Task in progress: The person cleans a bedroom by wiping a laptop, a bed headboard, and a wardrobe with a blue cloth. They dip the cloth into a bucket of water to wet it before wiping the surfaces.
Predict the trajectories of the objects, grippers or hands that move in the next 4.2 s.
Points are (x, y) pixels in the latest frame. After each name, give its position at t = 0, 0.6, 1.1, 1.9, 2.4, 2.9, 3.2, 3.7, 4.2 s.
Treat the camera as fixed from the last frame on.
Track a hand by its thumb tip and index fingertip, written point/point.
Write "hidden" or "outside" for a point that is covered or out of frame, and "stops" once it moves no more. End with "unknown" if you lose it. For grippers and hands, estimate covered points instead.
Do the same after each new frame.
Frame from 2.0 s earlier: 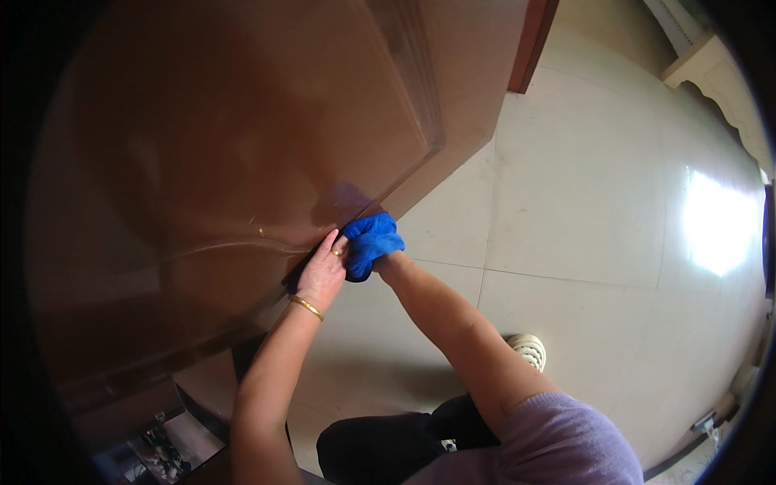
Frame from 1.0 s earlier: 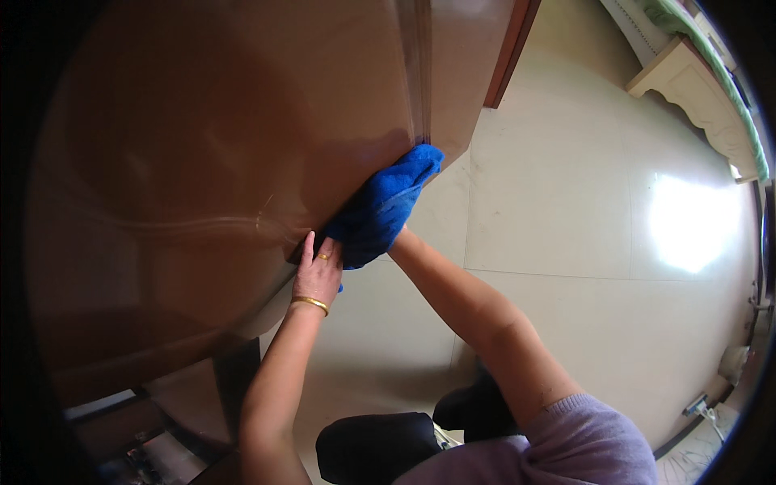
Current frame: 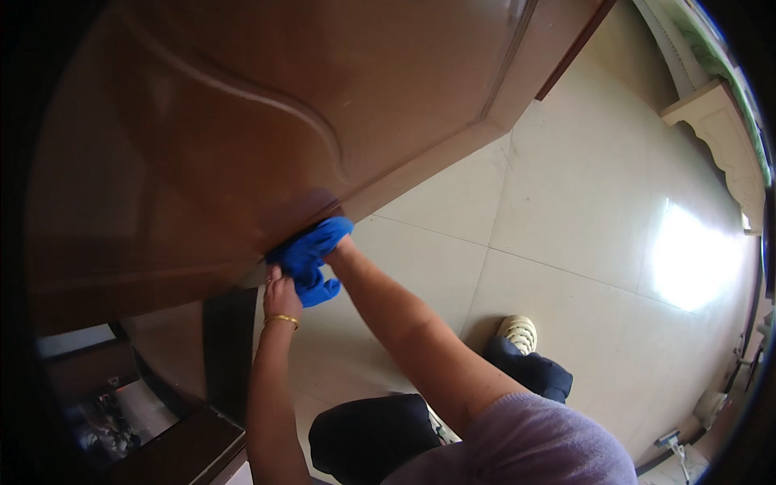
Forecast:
blue cloth: (310, 256) (488, 142) (400, 184) (292, 262) (161, 289) hidden hidden hidden hidden
left hand: (287, 289)/(287, 286) (459, 174)/(457, 173) (341, 240)/(340, 230) (279, 271)/(279, 266) (161, 302)/(159, 302) unknown
right hand: (318, 212)/(302, 205) (509, 109)/(510, 106) (459, 104)/(452, 104) (280, 253)/(277, 249) (142, 275)/(142, 270) unknown

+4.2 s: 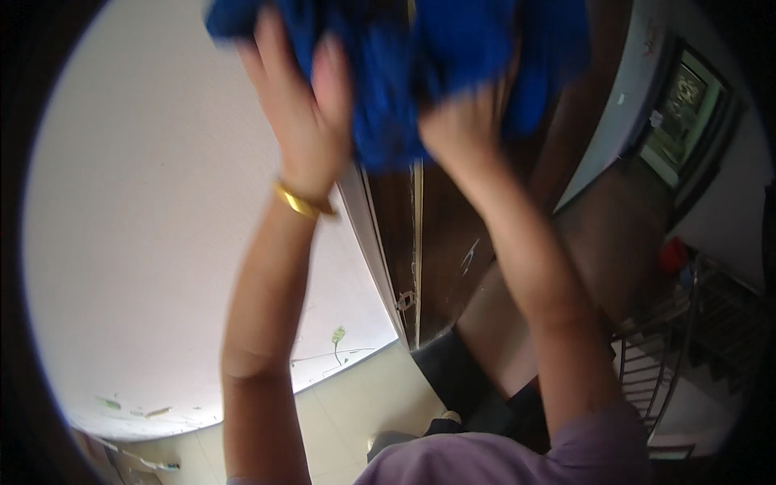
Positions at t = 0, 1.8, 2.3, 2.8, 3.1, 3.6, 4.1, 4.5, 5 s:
blue cloth: (406, 67) (473, 110) (456, 265) (465, 278) (456, 260) (451, 295) (450, 271) (436, 291) (429, 316)
left hand: (343, 60)/(284, 17) (451, 26)/outside (445, 280)/(441, 274) (454, 296)/(442, 285) (456, 281)/(433, 271) (443, 309)/(438, 300) (440, 275)/(437, 265) (425, 308)/(415, 299) (415, 327)/(398, 322)
right hand: (389, 82)/(447, 11) (461, 23)/outside (449, 267)/(447, 246) (464, 295)/(435, 271) (454, 276)/(441, 239) (447, 307)/(433, 283) (442, 274)/(445, 249) (425, 300)/(412, 276) (430, 326)/(414, 309)

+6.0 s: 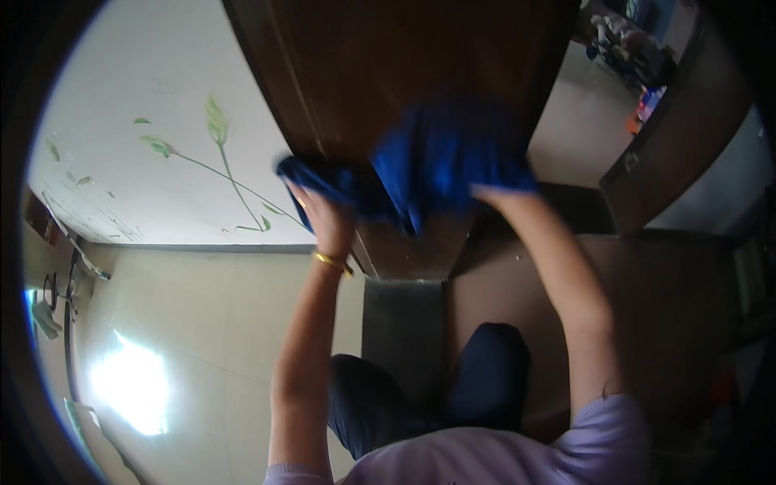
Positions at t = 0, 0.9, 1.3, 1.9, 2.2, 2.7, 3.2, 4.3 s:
blue cloth: (418, 167) (449, 267) (431, 244) (419, 283) (393, 274) (460, 219) (416, 248) (395, 239)
left hand: (342, 187)/(300, 161) (455, 278)/(460, 260) (419, 260)/(393, 245) (395, 281)/(401, 277) (377, 284)/(380, 279) (432, 265)/(436, 251) (466, 295)/(464, 285) (439, 278)/(431, 252)
right hand: (440, 156)/(446, 119) (443, 266)/(444, 253) (443, 232)/(461, 196) (420, 285)/(418, 280) (409, 263)/(406, 261) (468, 193)/(472, 192) (398, 253)/(387, 244) (397, 208)/(375, 205)

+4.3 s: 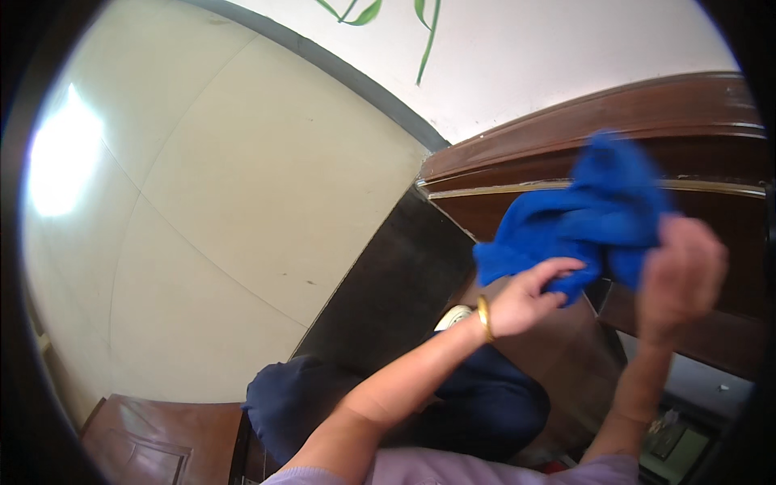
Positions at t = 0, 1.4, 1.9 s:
blue cloth: (580, 224) (470, 291) (543, 388)
left hand: (561, 300)/(578, 264) (486, 327)/(480, 312) (543, 433)/(532, 404)
right hand: (667, 242)/(669, 216) (505, 265)/(504, 256) (583, 341)/(574, 339)

